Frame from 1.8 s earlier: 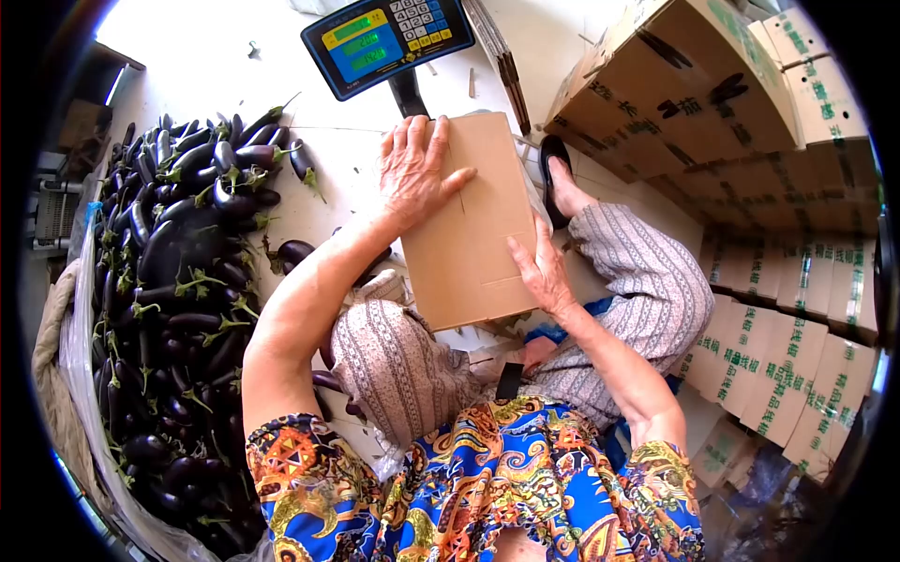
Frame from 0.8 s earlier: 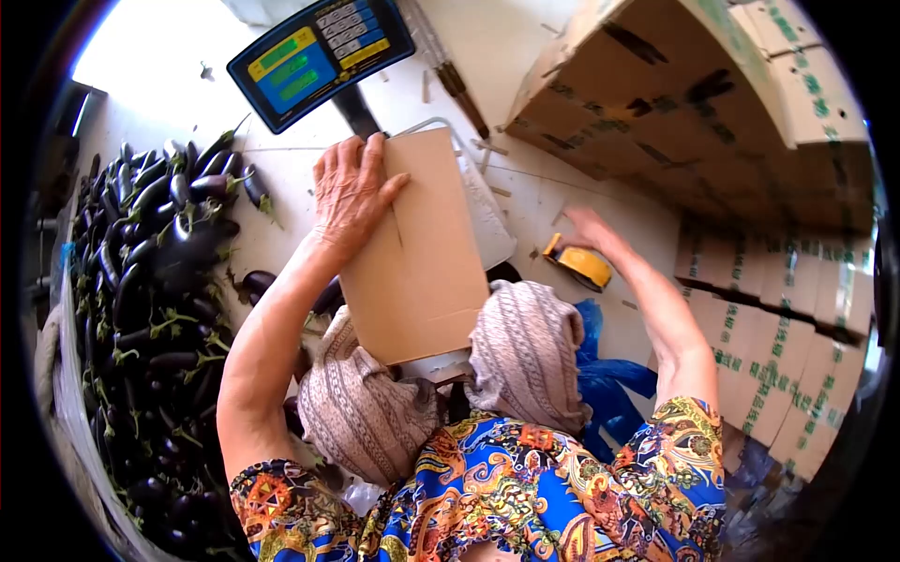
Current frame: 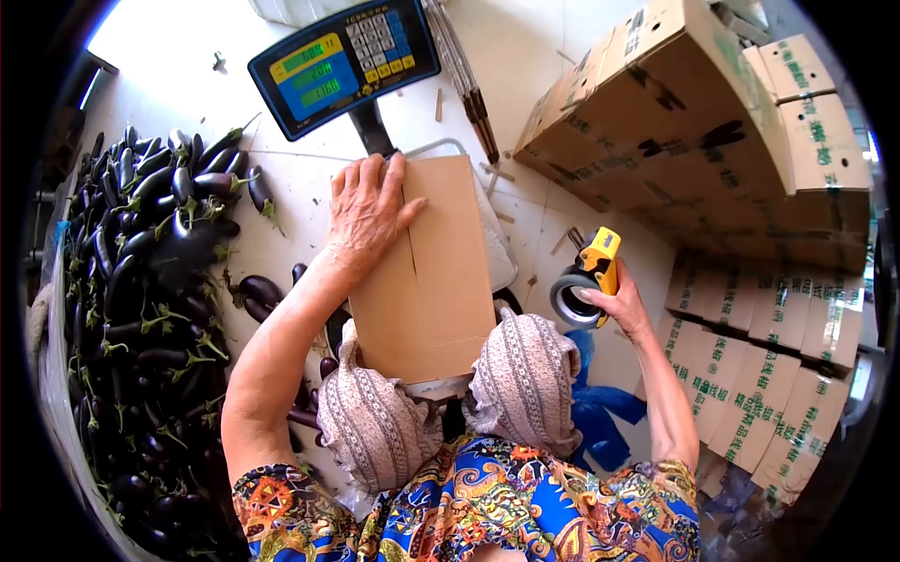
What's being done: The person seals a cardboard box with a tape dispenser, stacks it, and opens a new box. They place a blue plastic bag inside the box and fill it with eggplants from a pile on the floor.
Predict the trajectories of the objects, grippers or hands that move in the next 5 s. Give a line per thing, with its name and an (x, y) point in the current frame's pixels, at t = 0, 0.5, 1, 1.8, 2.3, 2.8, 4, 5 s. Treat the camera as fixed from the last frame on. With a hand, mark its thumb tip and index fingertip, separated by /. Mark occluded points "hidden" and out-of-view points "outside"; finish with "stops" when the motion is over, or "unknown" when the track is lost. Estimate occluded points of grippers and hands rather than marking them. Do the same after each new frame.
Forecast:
yellow tape dispenser: (589, 278) (415, 245) (402, 263) (414, 281) (404, 270) (401, 273) (403, 275) (479, 261)
left hand: (416, 202)/(402, 155) (372, 191)/(356, 153) (345, 241)/(357, 236) (267, 267)/(280, 276) (321, 268)/(325, 269) (360, 258)/(355, 261) (405, 190)/(396, 160) (404, 192)/(394, 159)
right hand: (583, 294)/(597, 260) (426, 281)/(441, 213) (420, 287)/(428, 226) (480, 292)/(447, 240) (464, 279)/(434, 233) (452, 281)/(424, 233) (465, 276)/(432, 233) (537, 267)/(510, 229)

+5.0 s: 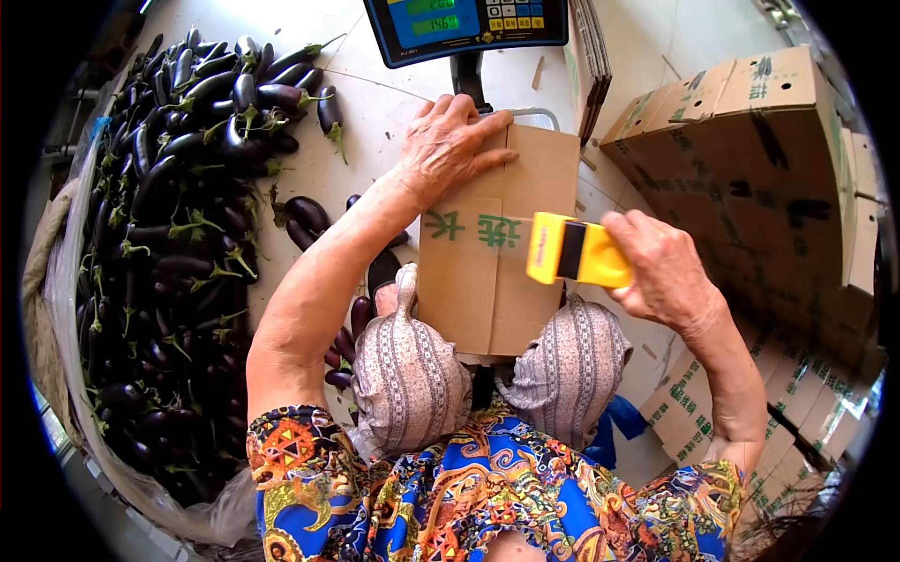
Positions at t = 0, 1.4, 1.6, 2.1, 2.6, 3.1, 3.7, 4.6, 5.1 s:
cardboard box with green print: (496, 239) (491, 217) (470, 210) (471, 205) (479, 200) (504, 219) (456, 197) (466, 195) (455, 193)
yellow tape dispenser: (577, 251) (476, 194) (439, 180) (592, 268) (562, 250) (577, 245) (437, 190) (599, 279) (528, 227)
left hand: (509, 155)/(506, 117) (416, 143)/(438, 142) (422, 153)/(421, 131) (421, 142)/(402, 130) (417, 140)/(427, 154) (433, 159)/(462, 172) (417, 139)/(417, 127) (404, 120)/(399, 123) (391, 120)/(391, 121)
right hand: (623, 273)/(614, 229) (524, 224)/(527, 183) (482, 207)/(489, 164) (608, 295)/(625, 256) (568, 265)/(577, 235) (609, 274)/(615, 229) (486, 226)/(498, 168) (608, 303)/(620, 279) (532, 240)/(532, 223)

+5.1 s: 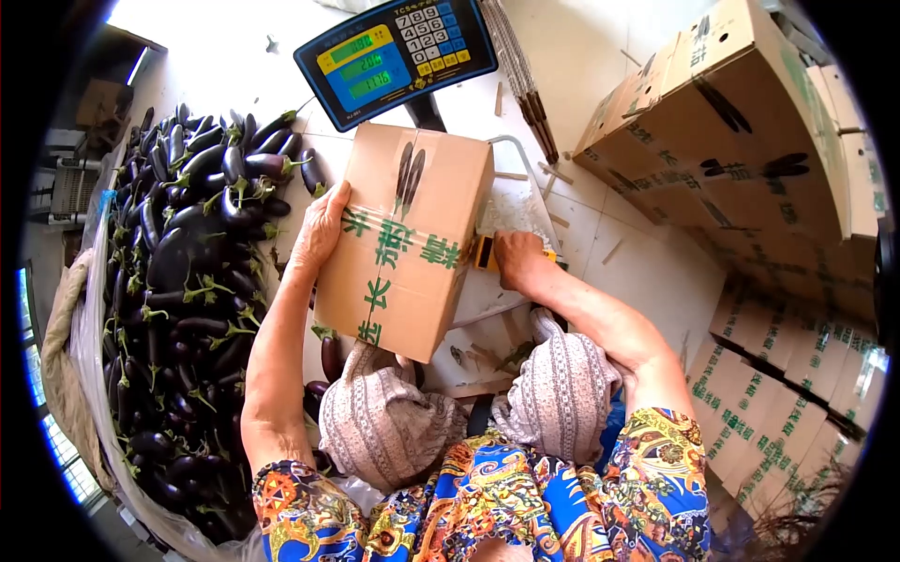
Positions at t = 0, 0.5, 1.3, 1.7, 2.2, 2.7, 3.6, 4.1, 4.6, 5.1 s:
cardboard box with green print: (404, 239) (484, 249) (492, 281) (489, 237) (511, 251) (500, 242) (489, 239) (501, 245) stops
yellow tape dispenser: (503, 254) (646, 259) (501, 217) (626, 259) (546, 260) (529, 266) (512, 286) (461, 267) (483, 263) (466, 249)
left hand: (344, 181)/(350, 180) (475, 248)/(440, 170) (391, 273)/(413, 278) (365, 204)/(357, 184) (454, 193)/(431, 153) (484, 197)/(481, 175) (405, 164)/(396, 148) (397, 235)/(416, 248) (279, 218)/(286, 230) (313, 216)/(323, 226)
right hand: (510, 266)/(507, 249) (654, 263)/(644, 247) (494, 200)/(488, 185) (649, 265)/(606, 222) (541, 300)/(559, 232) (525, 255)/(517, 238) (515, 324)/(511, 243) (462, 314)/(479, 244) (500, 303)/(506, 241) (488, 288)/(485, 227)

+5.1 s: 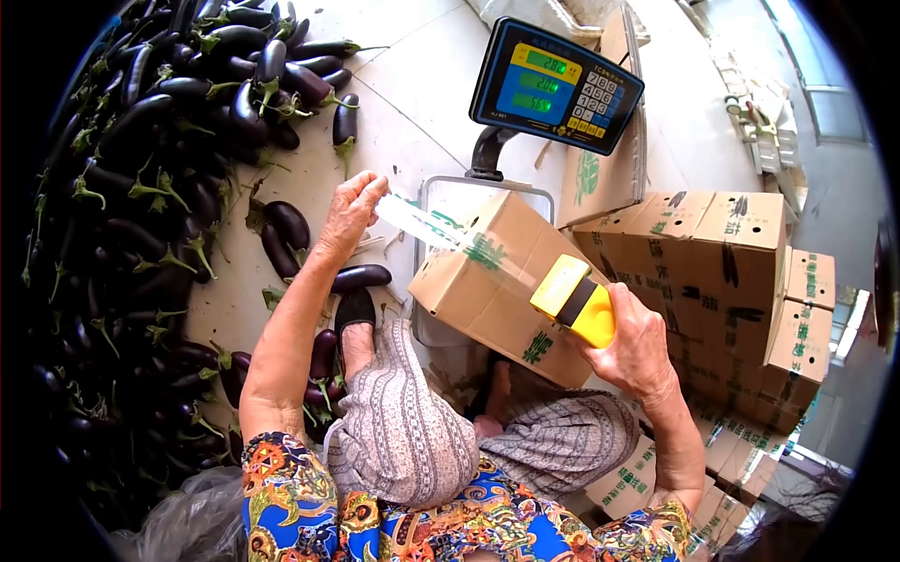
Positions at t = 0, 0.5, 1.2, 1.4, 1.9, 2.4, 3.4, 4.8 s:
cardboard box with green print: (512, 288) (512, 288) (508, 289) (507, 290) (523, 302) (537, 304) (547, 305) (570, 306)
yellow tape dispenser: (575, 302) (574, 301) (597, 311) (591, 312) (552, 297) (602, 352) (556, 343) (548, 346)
left hand: (385, 181)/(388, 198) (433, 227)/(429, 233) (461, 199)/(462, 184) (461, 199)/(464, 189) (534, 228)/(530, 182) (526, 223)/(519, 185) (564, 281)/(585, 235) (606, 310)/(622, 277)
right hand: (579, 338)/(607, 295) (578, 326)/(595, 286) (576, 328)/(591, 284) (578, 329)/(592, 286) (577, 328)/(599, 291) (631, 378)/(650, 350) (570, 357)/(596, 337) (572, 369)/(584, 350)

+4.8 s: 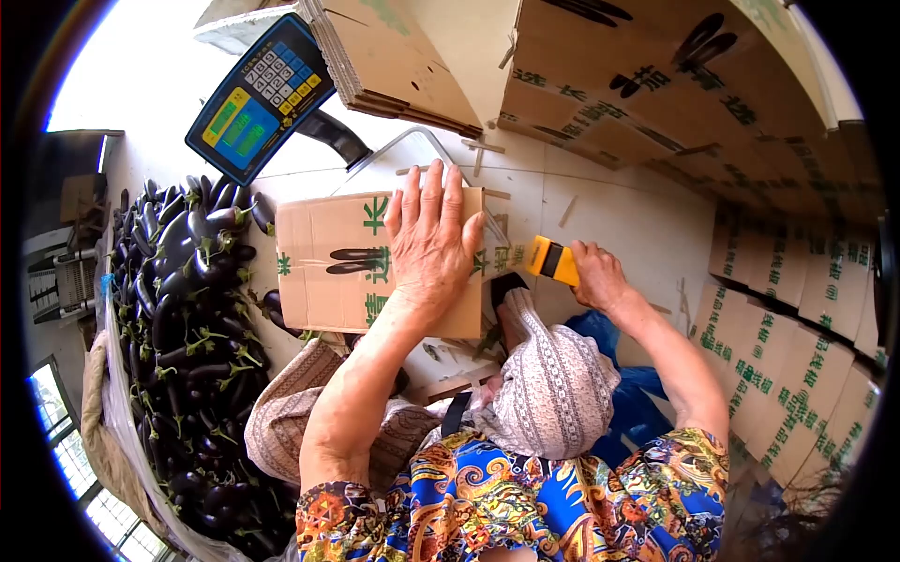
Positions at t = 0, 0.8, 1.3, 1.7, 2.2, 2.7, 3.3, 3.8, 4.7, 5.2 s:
cardboard box with green print: (382, 263) (376, 272) (368, 271) (377, 266) (399, 262) (437, 269) (424, 279) (424, 318) hidden hidden
yellow tape dispenser: (555, 261) (559, 250) (606, 252) stops
left hand: (476, 218)/(455, 169) (431, 211)/(409, 156) (324, 207)/(296, 181) (268, 207)/(275, 181) unknown
right hand: (580, 281)/(578, 250) (561, 284)/(572, 229) (413, 231)/(413, 174) (495, 192)/(481, 174) (496, 210)/(491, 205) (537, 218)/(528, 222) (530, 218)/(502, 219) (529, 235)/(505, 227) unknown

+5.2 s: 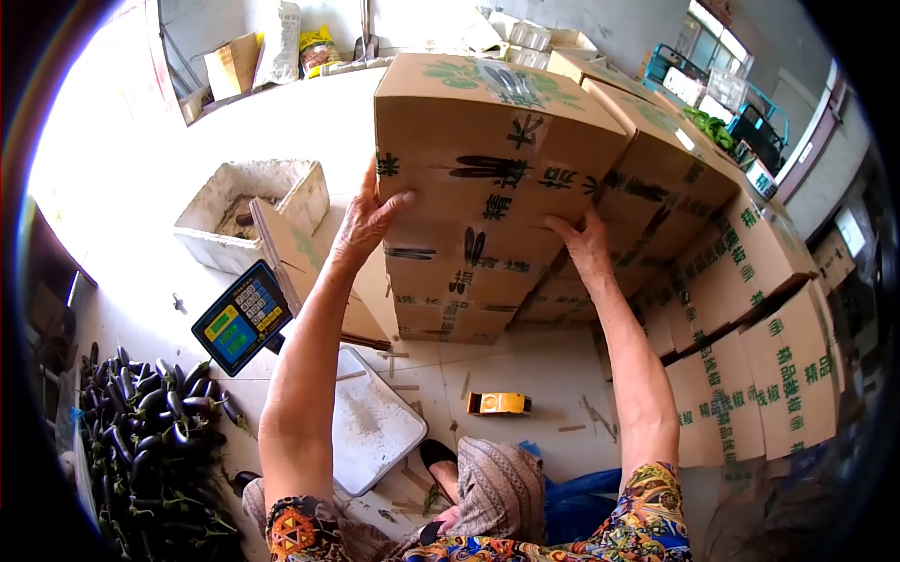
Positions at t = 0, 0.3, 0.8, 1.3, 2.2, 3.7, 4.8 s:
cardboard box with green print: (495, 148) (492, 151) (493, 147) (491, 173) (493, 144) (449, 156) (490, 148)
left hand: (410, 192)/(388, 152) (406, 190)/(392, 156) (405, 189)/(386, 163) (352, 137)/(325, 101) (408, 137)/(390, 111) (373, 218)/(371, 203) (389, 182)/(385, 167)
right hand: (547, 217)/(562, 196) (544, 220)/(567, 198) (546, 225)/(562, 205) (614, 166)/(626, 157) (564, 207)/(598, 172) (497, 273)/(537, 227) (544, 219)/(579, 198)

